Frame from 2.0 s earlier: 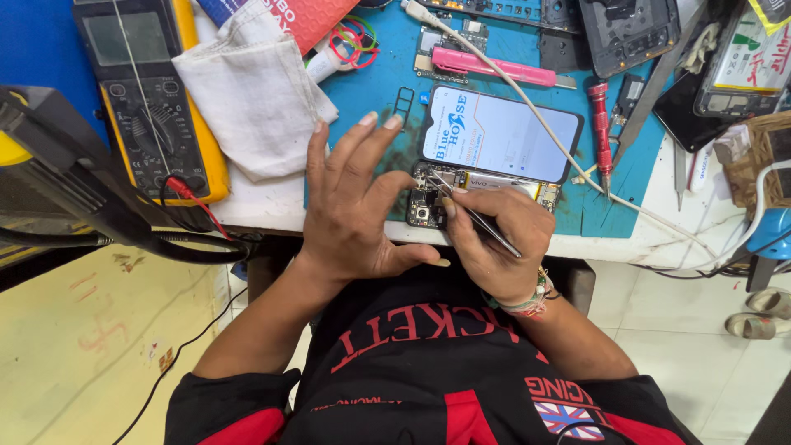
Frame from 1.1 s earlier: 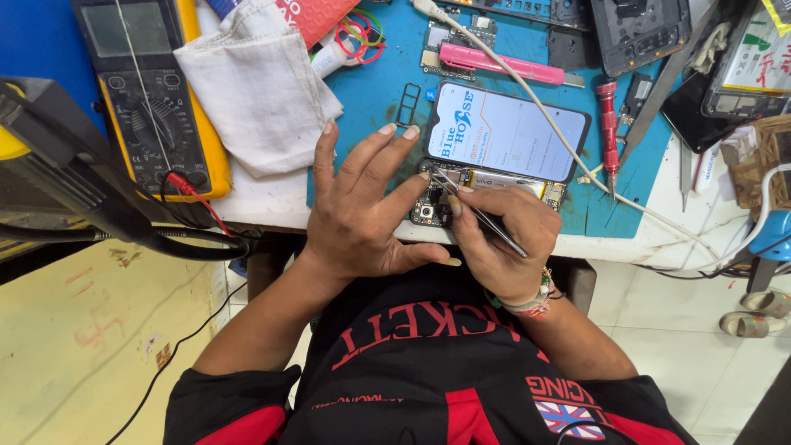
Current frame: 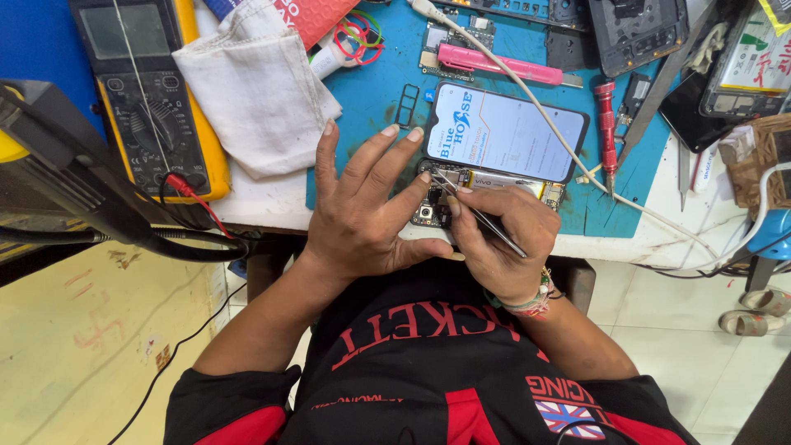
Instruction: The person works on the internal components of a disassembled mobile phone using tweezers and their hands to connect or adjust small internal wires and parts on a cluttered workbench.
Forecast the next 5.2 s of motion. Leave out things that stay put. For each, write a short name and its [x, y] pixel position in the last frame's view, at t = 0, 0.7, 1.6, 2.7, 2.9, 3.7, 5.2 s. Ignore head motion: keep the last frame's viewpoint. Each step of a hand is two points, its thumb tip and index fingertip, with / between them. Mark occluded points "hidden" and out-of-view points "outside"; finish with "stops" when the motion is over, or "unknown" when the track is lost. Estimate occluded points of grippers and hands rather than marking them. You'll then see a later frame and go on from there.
metal tweezers: [481, 216] [479, 217] [479, 218] [586, 217] [609, 217] [561, 237] [487, 208]
left hand: [454, 251]/[421, 175] [458, 245]/[420, 178] [461, 244]/[420, 177] [462, 243]/[421, 177] [462, 243]/[421, 177] [462, 226]/[421, 178] [457, 216]/[420, 178]
right hand: [456, 202]/[464, 195] [454, 202]/[465, 196] [454, 202]/[466, 196] [514, 231]/[572, 169] [540, 235]/[605, 176] [540, 243]/[556, 201] [467, 200]/[471, 184]

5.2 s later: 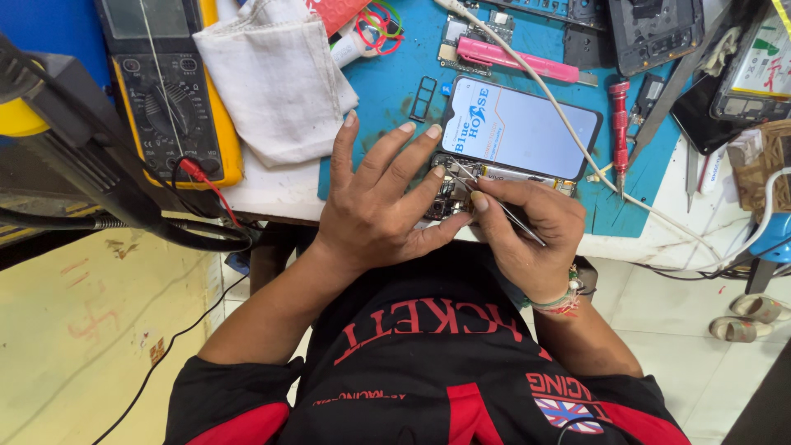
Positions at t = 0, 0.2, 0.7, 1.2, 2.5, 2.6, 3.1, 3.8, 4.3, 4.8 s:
metal tweezers: [499, 205] [500, 205] [500, 206] [498, 205] [489, 219] [491, 219] [491, 224] [485, 228] stops
opened phone body with exposed battery: [501, 195] [501, 195] [501, 195] [501, 195] [504, 189] [508, 188] [513, 189] [517, 188] stops
left hand: [469, 212]/[433, 173] [468, 212]/[434, 171] [468, 212]/[434, 171] [468, 211]/[434, 172] [456, 228]/[443, 174] [460, 226]/[448, 174] [462, 226]/[450, 175] [465, 232]/[452, 176] [468, 231]/[451, 175] [466, 225]/[453, 174]
right hand: [480, 196]/[485, 180] [481, 194]/[484, 181] [484, 195]/[486, 181] [481, 196]/[485, 183] [470, 208]/[475, 189] [471, 209]/[478, 190] [475, 209]/[481, 194] [472, 209]/[476, 201] [473, 214]/[476, 197] [476, 216]/[478, 198]

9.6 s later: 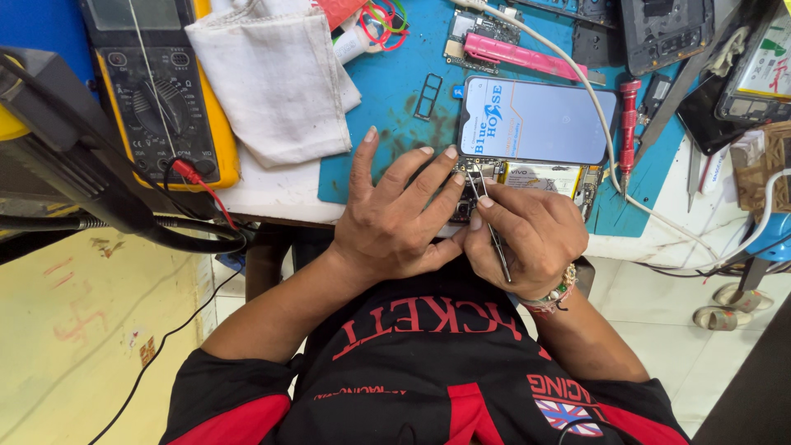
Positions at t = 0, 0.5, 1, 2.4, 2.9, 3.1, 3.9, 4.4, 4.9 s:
left hand: [471, 228]/[456, 176] [472, 231]/[456, 176] [472, 231]/[456, 175] [470, 232]/[456, 177] [470, 233]/[456, 177] [469, 232]/[456, 178] [470, 232]/[456, 177] [472, 231]/[456, 174] [465, 235]/[440, 209]

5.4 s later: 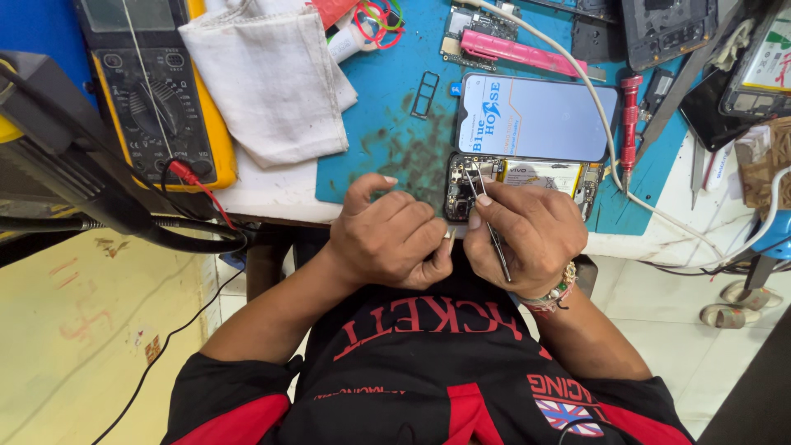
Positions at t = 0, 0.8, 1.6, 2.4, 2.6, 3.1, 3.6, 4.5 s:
left hand: [445, 233]/[434, 226] [458, 224]/[455, 188] [437, 219]/[434, 214] [449, 209]/[486, 161] [451, 209]/[486, 162] [454, 210]/[486, 161] [453, 209]/[485, 162] [451, 210]/[477, 161]

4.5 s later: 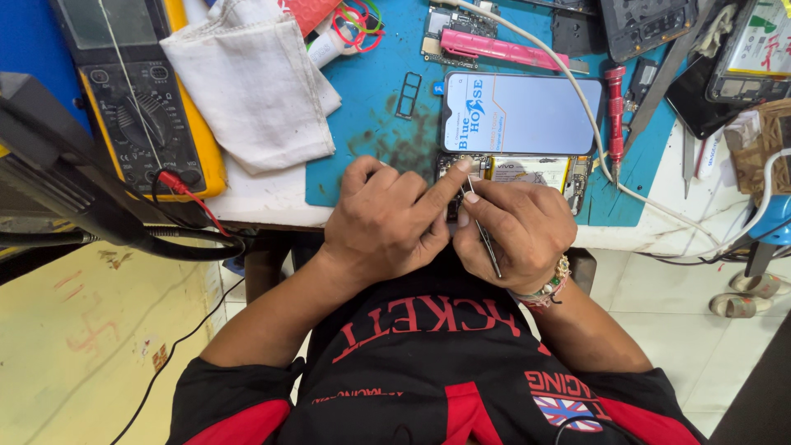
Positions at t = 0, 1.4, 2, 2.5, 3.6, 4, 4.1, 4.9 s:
left hand: [441, 211]/[463, 161] [441, 210]/[437, 199] [447, 208]/[453, 170] [444, 205]/[451, 172] [442, 204]/[445, 173] [441, 202]/[445, 173] [441, 202]/[445, 173] [442, 200]/[448, 168]

